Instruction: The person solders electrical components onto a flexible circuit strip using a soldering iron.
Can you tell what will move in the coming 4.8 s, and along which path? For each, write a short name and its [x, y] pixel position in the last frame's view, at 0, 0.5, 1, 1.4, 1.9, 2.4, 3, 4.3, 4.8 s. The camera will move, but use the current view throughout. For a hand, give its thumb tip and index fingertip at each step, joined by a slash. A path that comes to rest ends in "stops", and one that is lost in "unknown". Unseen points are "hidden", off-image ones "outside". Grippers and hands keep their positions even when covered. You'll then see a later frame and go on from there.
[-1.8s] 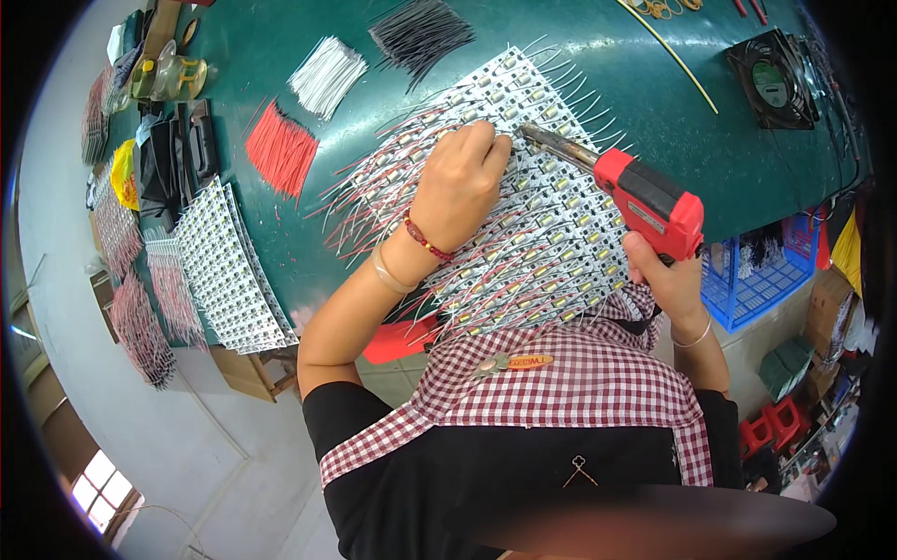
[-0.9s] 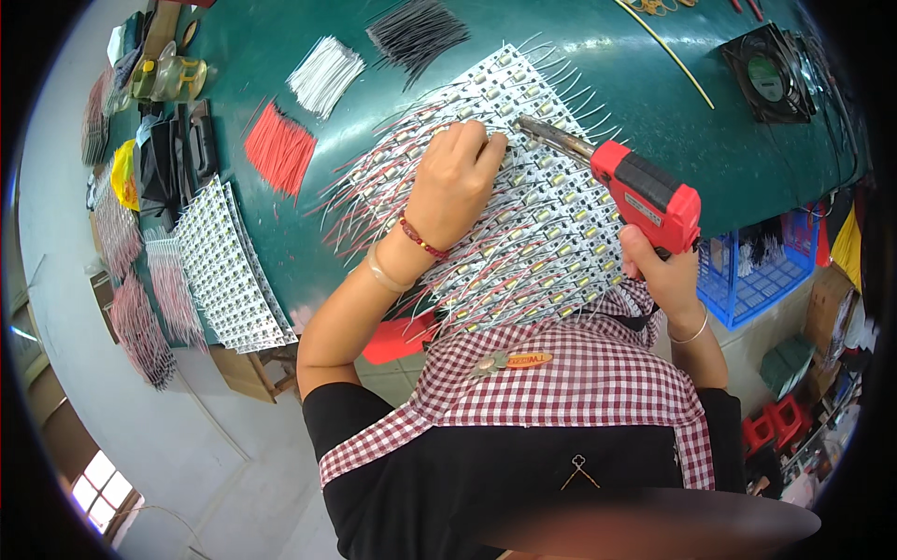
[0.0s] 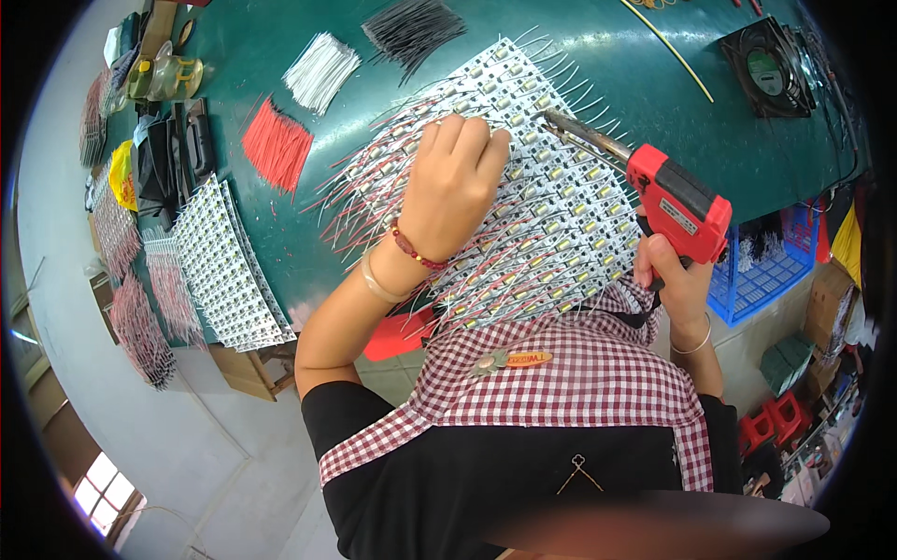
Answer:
red soldering gun: [674, 200] [653, 214] [654, 215] [659, 215] [652, 213] [660, 216] [674, 229] [657, 241] [654, 245]
left hand: [490, 158]/[507, 138] [493, 165]/[513, 151] [485, 161]/[511, 151] [503, 173]/[515, 157] [497, 171]/[515, 150] [503, 174]/[509, 156] [502, 192]/[512, 167] [507, 188]/[522, 168] [510, 192]/[520, 172]
right hand: [644, 238]/[644, 238] [627, 252]/[630, 233] [625, 253]/[631, 228] [632, 249]/[634, 227] [627, 250]/[630, 229] [628, 255]/[633, 230] [644, 263]/[644, 244] [628, 273]/[628, 252] [621, 280]/[626, 255]

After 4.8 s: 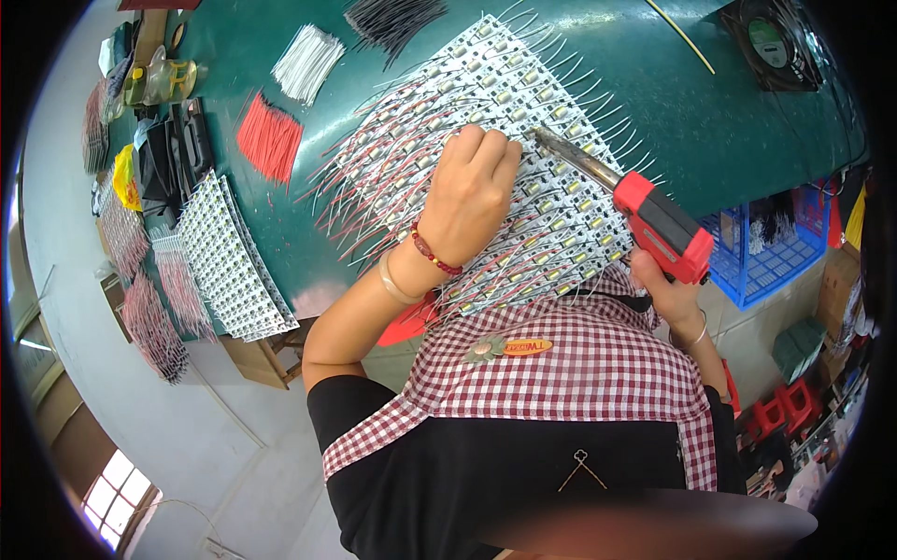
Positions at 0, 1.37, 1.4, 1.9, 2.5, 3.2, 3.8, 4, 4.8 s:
red soldering gun: [659, 225] [663, 243] [663, 243] [670, 241] [661, 244] [672, 242] [668, 208] [648, 219] [658, 220]
small bunch of white wires: hidden hidden hidden hidden hidden hidden [571, 240] [595, 252] [595, 249]
left hand: [503, 172]/[513, 150] [511, 177]/[527, 161] [511, 177]/[528, 162] [509, 182]/[522, 164] [506, 189]/[518, 167] [506, 186]/[514, 168] [551, 243]/[553, 234] [584, 262]/[581, 251] [579, 255]/[581, 250]
right hand: [625, 262]/[630, 236] [636, 269]/[633, 264] [634, 270]/[632, 262] [637, 273]/[636, 250] [629, 273]/[629, 261] [638, 270]/[635, 248] [613, 255]/[622, 207] [594, 259]/[603, 233] [601, 258]/[611, 214]

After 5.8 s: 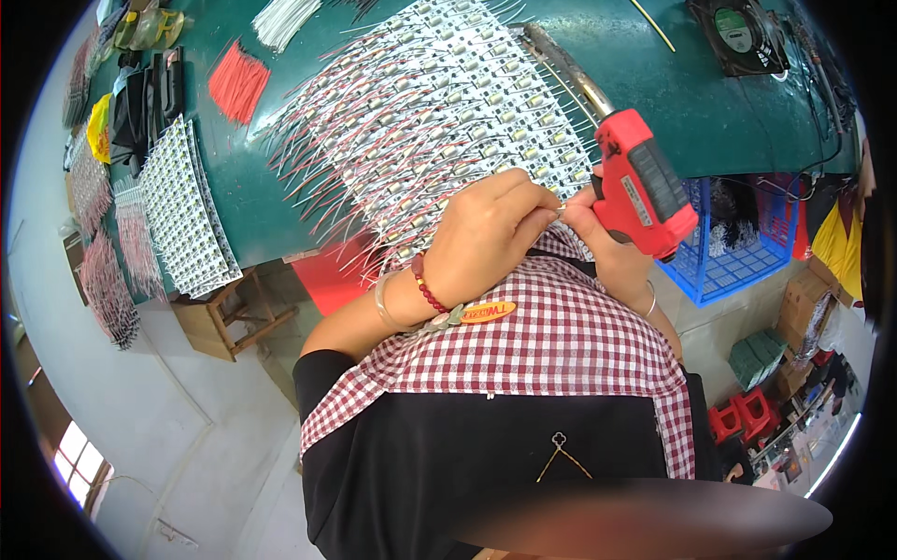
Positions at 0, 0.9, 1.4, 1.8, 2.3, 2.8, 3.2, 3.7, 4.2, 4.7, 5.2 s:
red soldering gun: [638, 179] [632, 219] [633, 225] [642, 228] [646, 234] [628, 241] [643, 247] [644, 255] [632, 261] [641, 260] [640, 272]
small bunch of white wires: [559, 211] [496, 124] [495, 123] hidden hidden hidden hidden hidden hidden hidden hidden
left hand: [542, 211]/[545, 206] [465, 147]/[485, 133] [466, 139]/[488, 129] [469, 137]/[488, 128] [478, 154]/[497, 144] [478, 155]/[498, 147] [479, 156]/[499, 148] [492, 180]/[507, 164] [496, 176]/[512, 163] [493, 176]/[508, 165] [504, 197]/[518, 180]
right hand: [564, 215]/[585, 169] [598, 242]/[598, 225] [590, 252]/[596, 235] [596, 250]/[597, 244] [602, 256]/[603, 254] [592, 264]/[596, 252] [600, 266]/[601, 259] [604, 272]/[604, 268] [593, 282]/[601, 271] [602, 281]/[604, 270] [601, 293]/[605, 281]

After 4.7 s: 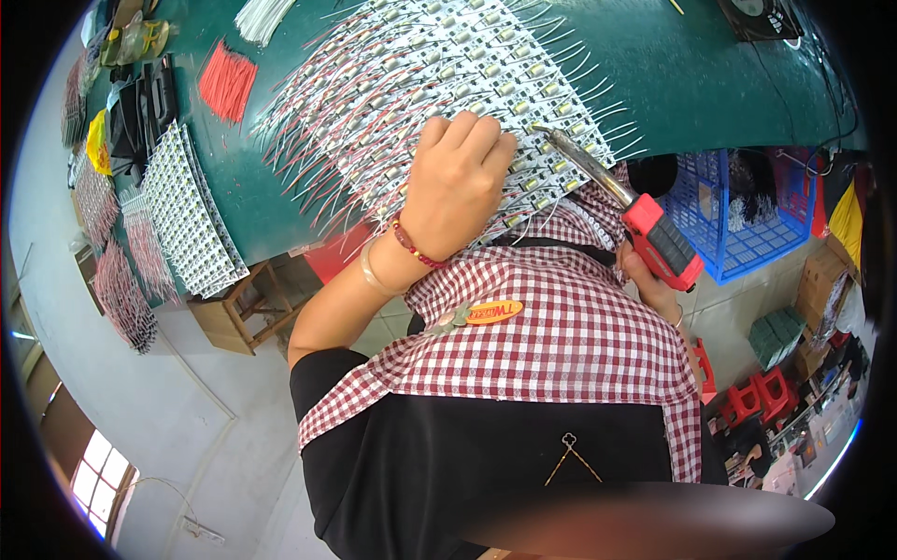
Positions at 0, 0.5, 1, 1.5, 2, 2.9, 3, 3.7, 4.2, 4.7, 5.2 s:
red soldering gun: [659, 239] [658, 252] [657, 256] [653, 259] [660, 258] [651, 269] [651, 268] [653, 270] [658, 274] stops
left hand: [497, 156]/[512, 143] [511, 177]/[525, 159] [511, 172]/[528, 157] unknown
right hand: [618, 261]/[620, 250] [618, 274]/[622, 261] [616, 275]/[621, 262] [613, 276]/[620, 261] [617, 274]/[621, 265] [614, 284]/[621, 273] stops

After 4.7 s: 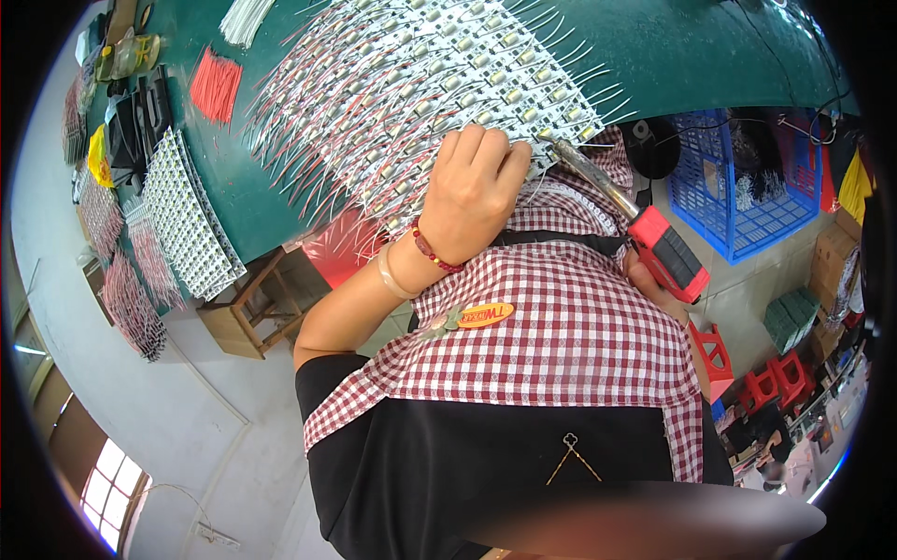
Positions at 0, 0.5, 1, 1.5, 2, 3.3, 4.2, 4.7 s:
red soldering gun: [666, 252] [670, 252] [665, 262] [667, 264] [663, 264] [739, 164] [755, 107] [753, 78]
left hand: [506, 163]/[526, 148] [491, 172]/[511, 157] [515, 180]/[532, 162] [516, 175]/[534, 163] [517, 174]/[535, 162] [381, 418]/[415, 380] [372, 499]/[395, 479] [261, 155]/[256, 131]
right hand: [624, 272]/[626, 257] [626, 267]/[629, 254] [622, 277]/[627, 266] [623, 278]/[629, 264] [622, 279]/[629, 264] [710, 181]/[692, 141] [729, 120]/[708, 86] [739, 104]/[712, 70]

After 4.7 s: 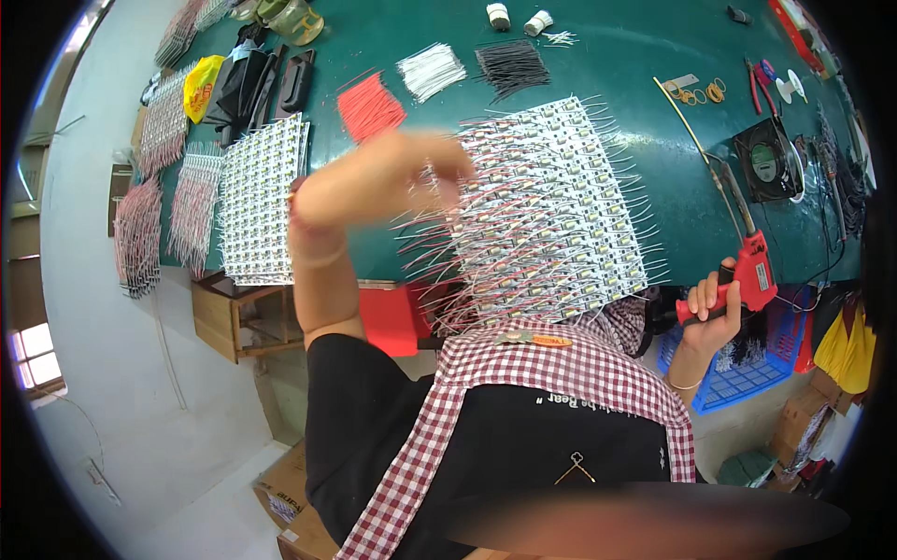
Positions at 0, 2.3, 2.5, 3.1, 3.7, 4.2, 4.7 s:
red soldering gun: [753, 269] hidden [769, 258] [752, 224] [645, 190] [670, 179] [660, 178]
small bunch of red wires: hidden [397, 113] [400, 114] [490, 135] [609, 223] [607, 221] [617, 221]
left hand: [447, 203]/[444, 180] [395, 117]/[405, 105] [395, 114]/[403, 106] [485, 142]/[489, 140] [607, 230]/[605, 227] [604, 228]/[604, 224] [610, 224]/[612, 224]

